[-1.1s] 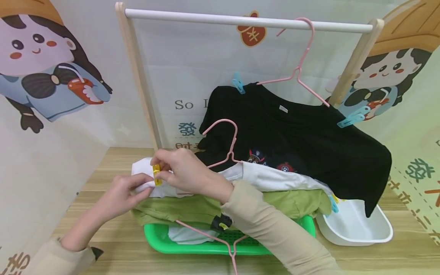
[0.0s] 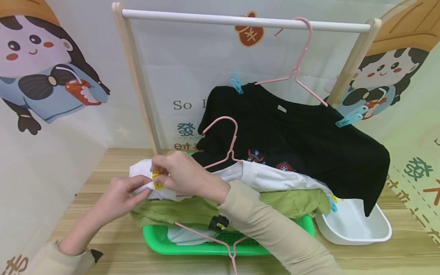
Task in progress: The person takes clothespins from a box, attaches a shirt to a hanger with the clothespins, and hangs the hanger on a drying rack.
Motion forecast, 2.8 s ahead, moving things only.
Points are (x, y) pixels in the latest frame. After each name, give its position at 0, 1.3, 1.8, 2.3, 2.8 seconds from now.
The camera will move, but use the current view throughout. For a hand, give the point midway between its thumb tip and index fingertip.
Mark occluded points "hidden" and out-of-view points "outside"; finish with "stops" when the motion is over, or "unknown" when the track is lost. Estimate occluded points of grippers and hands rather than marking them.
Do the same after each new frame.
white T-shirt: (253, 176) (253, 177) (265, 177) (247, 179) (248, 179)
right hand: (156, 172) (163, 172) (200, 176) (253, 181) (292, 193)

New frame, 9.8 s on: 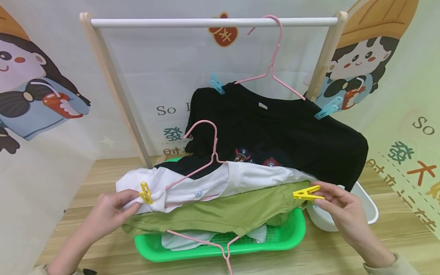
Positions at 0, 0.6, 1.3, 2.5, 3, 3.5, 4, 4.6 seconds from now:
white T-shirt: (235, 179) (236, 179) (237, 180) (235, 181) (234, 176) (225, 165) (227, 146) (227, 148)
pink hanger: (214, 155) (214, 155) (215, 156) (216, 158) (214, 147) (228, 97) (242, 53) (235, 61)
yellow clothespin: (146, 193) (146, 193) (146, 193) (146, 193) (141, 187) (147, 133) (157, 86) (162, 90)
yellow clothespin: (307, 193) (272, 163) (256, 161) (256, 164) (261, 154) (281, 115) (292, 80) (281, 86)
left hand: (144, 197) (143, 198) (142, 200) (143, 199) (139, 190) (145, 140) (152, 96) (158, 102)
right hand: (302, 189) (268, 160) (252, 157) (258, 170) (265, 161) (284, 131) (295, 104) (286, 109)

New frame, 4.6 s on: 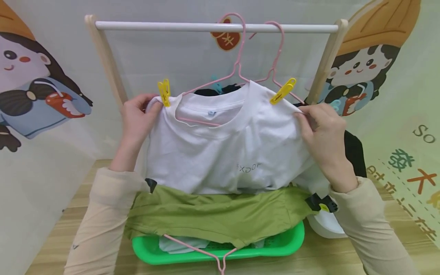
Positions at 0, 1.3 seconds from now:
yellow clothespin: (164, 92) (174, 94)
left hand: (159, 103) (154, 116)
right hand: (287, 113) (351, 117)

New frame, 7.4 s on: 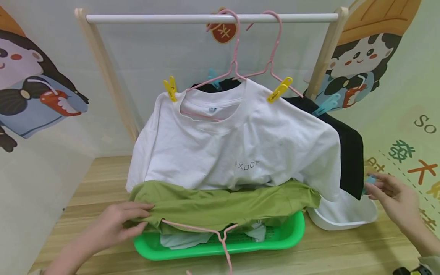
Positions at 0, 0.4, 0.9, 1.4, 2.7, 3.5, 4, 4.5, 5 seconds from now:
olive green T-shirt: (224, 208) (227, 209) (228, 207) (228, 205) (221, 212) (244, 196) (241, 189) stops
pink hanger: (223, 241) (221, 187) (216, 169) (220, 163) (221, 163) (223, 162) (219, 155) (221, 167) (218, 158)
light blue clothespin: (368, 183) (372, 186) (376, 185) (328, 180) (213, 187) (161, 191) (151, 193) (147, 194) (146, 194)
left hand: (151, 214) (151, 204) (151, 199) (151, 196) (151, 197) (149, 197) (146, 196) (142, 201) (141, 200)
right hand: (351, 177) (357, 178) (361, 175) (317, 171) (213, 182) (161, 189) (150, 190) (146, 192) (146, 190)

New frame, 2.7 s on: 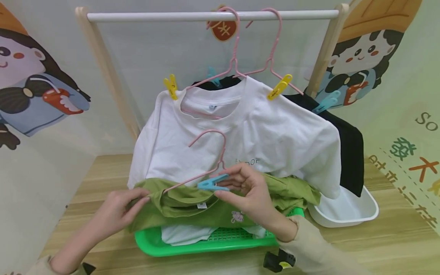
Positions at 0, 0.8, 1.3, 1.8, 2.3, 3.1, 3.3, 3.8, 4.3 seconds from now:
olive green T-shirt: (221, 209) (244, 194) (241, 187) (242, 188) (241, 186) (241, 187) (241, 188) (245, 186) (219, 214)
pink hanger: (221, 161) (223, 160) (219, 153) (221, 165) (218, 156) (221, 155) stops
light blue clothespin: (213, 184) (162, 188) (152, 190) (148, 191) (148, 191) (150, 189) (149, 188) (150, 191) (150, 192)
left hand: (152, 195) (150, 194) (148, 194) (143, 198) (143, 197) stops
right hand: (214, 180) (162, 187) (152, 188) (147, 189) (147, 188) (145, 185) (144, 185) (170, 190) (206, 189)

